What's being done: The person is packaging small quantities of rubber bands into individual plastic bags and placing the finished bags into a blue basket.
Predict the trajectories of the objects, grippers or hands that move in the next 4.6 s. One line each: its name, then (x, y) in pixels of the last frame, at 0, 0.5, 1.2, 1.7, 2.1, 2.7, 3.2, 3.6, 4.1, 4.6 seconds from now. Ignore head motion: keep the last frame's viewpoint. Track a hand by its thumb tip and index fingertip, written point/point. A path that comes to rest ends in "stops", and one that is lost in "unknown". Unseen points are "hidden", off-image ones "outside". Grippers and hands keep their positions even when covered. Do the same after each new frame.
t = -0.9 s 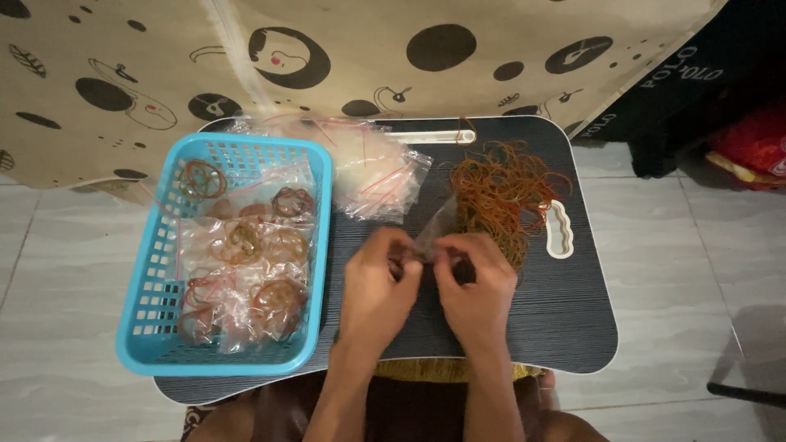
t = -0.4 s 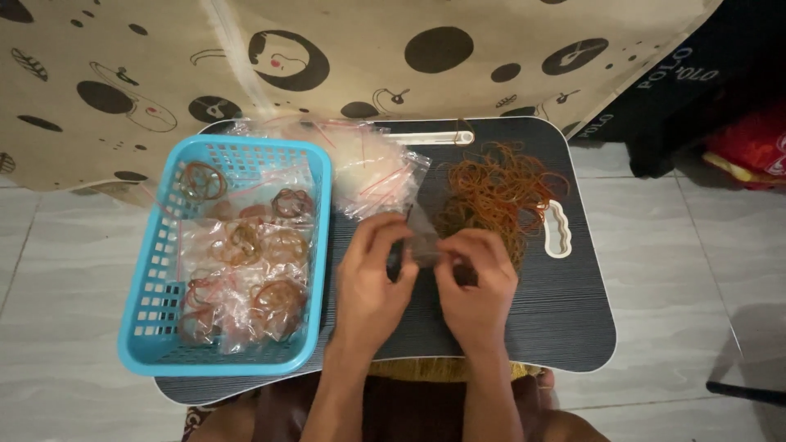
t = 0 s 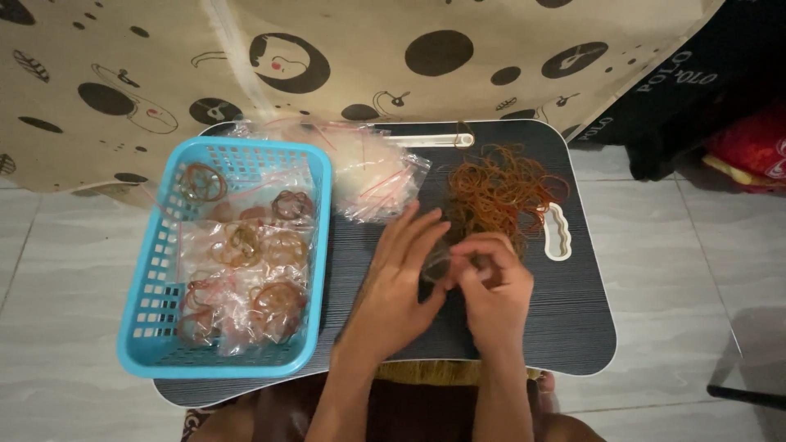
small clear zip bag: (438, 260) (414, 264) (405, 262) (409, 265) (414, 272) (458, 272) (454, 273) (393, 257) (398, 260) (413, 269)
greenish rubber band: hidden hidden (441, 260) (444, 261) (414, 265) hidden hidden hidden hidden hidden
left hand: (444, 284)/(450, 224) (422, 262)/(430, 251) (425, 256)/(413, 258) (427, 255)/(418, 254) (412, 267)/(421, 266) (442, 275)/(440, 281) (446, 269)/(431, 276) (410, 243)/(399, 247) (417, 246)/(406, 249) (425, 263)/(424, 264)
right hand: (457, 257)/(452, 250) (455, 253)/(453, 248) (441, 276)/(435, 277) (470, 257)/(474, 251) (425, 275)/(413, 268) (435, 307)/(436, 316) (434, 308)/(434, 315) (422, 294)/(427, 267) (434, 284)/(430, 285) (447, 266)/(444, 261)

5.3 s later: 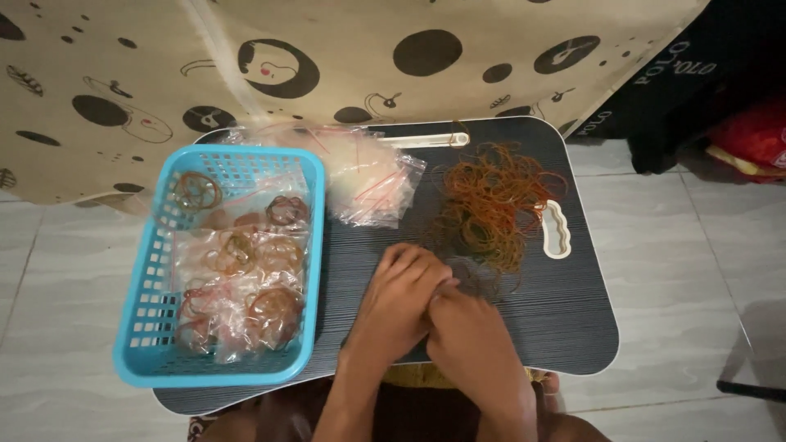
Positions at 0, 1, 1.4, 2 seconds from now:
small clear zip bag: (464, 276) (379, 258) (389, 259) (390, 261)
left hand: (448, 284)/(444, 290) (392, 240)/(382, 245) (403, 244)/(393, 249) (408, 245)/(399, 253)
right hand: (444, 324)/(444, 329) (411, 291)/(420, 265) (426, 271)/(429, 275) (423, 278)/(428, 288)

